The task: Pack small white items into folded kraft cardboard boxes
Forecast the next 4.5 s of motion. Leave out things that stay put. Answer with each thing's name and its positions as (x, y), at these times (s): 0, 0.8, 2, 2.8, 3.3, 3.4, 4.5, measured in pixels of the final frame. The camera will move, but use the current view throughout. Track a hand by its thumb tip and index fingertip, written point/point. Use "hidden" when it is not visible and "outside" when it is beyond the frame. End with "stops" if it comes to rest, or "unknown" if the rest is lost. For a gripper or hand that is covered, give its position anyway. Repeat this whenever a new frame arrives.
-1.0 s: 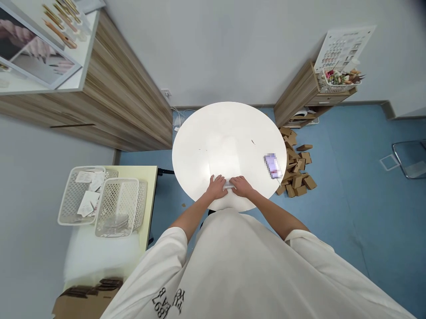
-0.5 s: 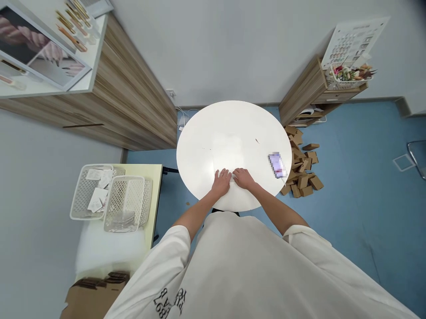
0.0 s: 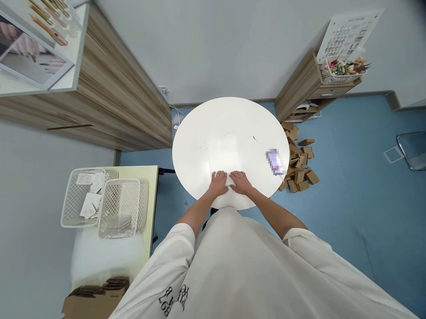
right hand: (231, 184)/(229, 176) (230, 189)/(229, 185) (241, 177)/(240, 168) (278, 173)/(282, 167) (272, 174)/(275, 167) (271, 173)/(275, 165) (272, 161)/(276, 155)

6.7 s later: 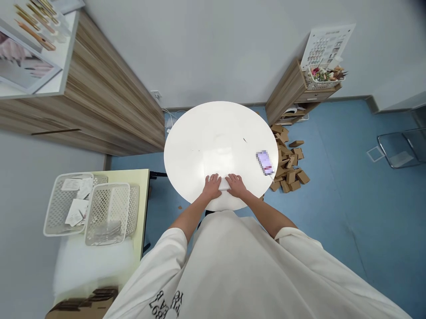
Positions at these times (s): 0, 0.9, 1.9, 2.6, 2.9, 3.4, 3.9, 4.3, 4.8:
small item in white foam wrap: (224, 183) (226, 174) (217, 175) (214, 175) (214, 175) (219, 169) (219, 169) (220, 170) (219, 174)
left hand: (219, 191)/(221, 179) (218, 179)/(220, 169) (217, 189)/(224, 178) (208, 183)/(203, 176) (210, 179)/(207, 178) (219, 177)/(221, 175) (217, 181)/(220, 171) (216, 180)/(222, 171) (218, 181)/(219, 180)
right hand: (228, 190)/(226, 179) (234, 177)/(238, 173) (231, 176)/(232, 175) (224, 179)/(221, 171) (224, 179)/(219, 172) (225, 179)/(221, 171) (228, 182)/(222, 176) (227, 184)/(221, 176) (222, 182)/(221, 178)

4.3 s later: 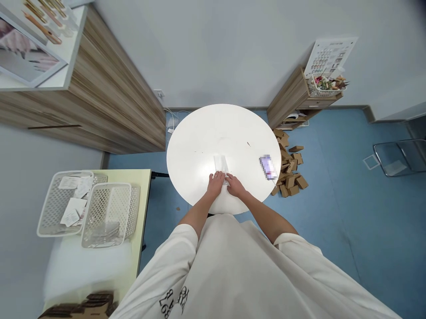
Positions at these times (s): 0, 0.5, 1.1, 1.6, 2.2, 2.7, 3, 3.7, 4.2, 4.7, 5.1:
small item in white foam wrap: (223, 173) (222, 177) (222, 176) (203, 173) (185, 169) stops
left hand: (219, 183)/(225, 174) (222, 184)/(223, 183) (221, 187)/(220, 175) (201, 185)/(198, 173) (179, 182)/(182, 170) (185, 193)/(186, 180) (190, 214)/(188, 201) (129, 307)/(118, 295) outside outside outside
right hand: (230, 187)/(224, 179) (226, 185)/(224, 181) (226, 176)/(229, 174) (205, 180)/(205, 171) (189, 180)/(189, 168) (197, 187)/(195, 178) (199, 205)/(195, 198) (139, 282)/(133, 278) outside outside outside

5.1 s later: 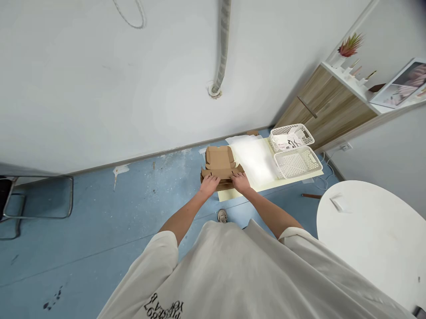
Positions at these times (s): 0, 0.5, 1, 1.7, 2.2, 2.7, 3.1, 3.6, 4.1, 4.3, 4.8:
kraft cardboard folding box: (221, 165) (232, 155) (316, 171) (396, 253) (395, 248) (378, 245) (382, 245) (381, 246) (378, 247) (379, 247) (375, 245)
left hand: (214, 182)/(218, 181) (225, 172)/(235, 164) (300, 186)/(316, 184) (371, 249)/(388, 258) (366, 242)/(374, 250) (353, 238)/(352, 242) (357, 244)/(366, 246) (358, 244)/(372, 247) (361, 245)/(368, 247) (360, 240)/(370, 244) (352, 232)/(358, 228)
right hand: (234, 180)/(231, 178) (248, 168)/(243, 160) (326, 197)/(325, 184) (406, 285)/(398, 268) (389, 274)/(380, 262) (373, 268)/(363, 260) (394, 265)/(385, 262) (410, 271)/(395, 263) (369, 258)/(385, 255) stops

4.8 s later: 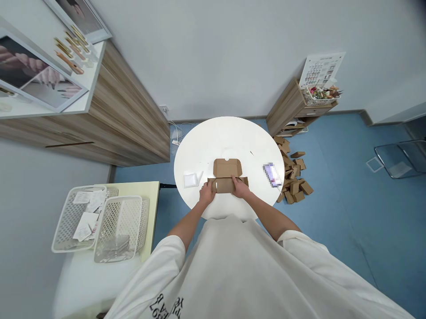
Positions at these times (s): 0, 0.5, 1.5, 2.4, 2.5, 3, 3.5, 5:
small item in white foam wrap: (190, 179) (190, 179) (190, 179) (190, 179) (190, 179) (190, 179) (190, 179) (226, 182)
left hand: (213, 191)/(212, 181) (221, 193)/(221, 183) (221, 192)/(224, 179) (221, 192)/(224, 181) (221, 192)/(224, 181) (221, 192)/(223, 182) (221, 192)/(223, 182) (224, 186)/(221, 183)
right hand: (233, 193)/(233, 175) (233, 194)/(233, 175) (241, 190)/(241, 178) (235, 187)/(236, 181) (234, 188)/(236, 184) (231, 192)/(237, 188) (236, 191)/(233, 178) (236, 190)/(233, 178)

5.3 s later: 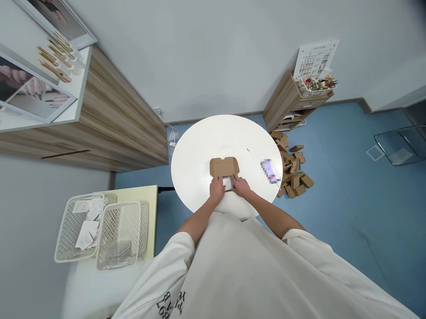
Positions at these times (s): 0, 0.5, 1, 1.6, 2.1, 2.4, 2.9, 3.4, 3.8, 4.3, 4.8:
kraft cardboard folding box: (224, 173) (225, 172) (225, 174) (225, 173) (223, 177) (224, 177) (224, 175) (225, 174) (224, 174) (224, 175) (222, 182)
right hand: (235, 189)/(231, 177) (235, 189)/(232, 178) (240, 169)/(240, 165) (246, 162)/(238, 162) (233, 183)/(233, 177) (233, 189)/(235, 173) (236, 174)/(234, 169) (235, 174)/(234, 167) (234, 178)/(233, 169) (233, 176)/(235, 167) (233, 187)/(234, 177)

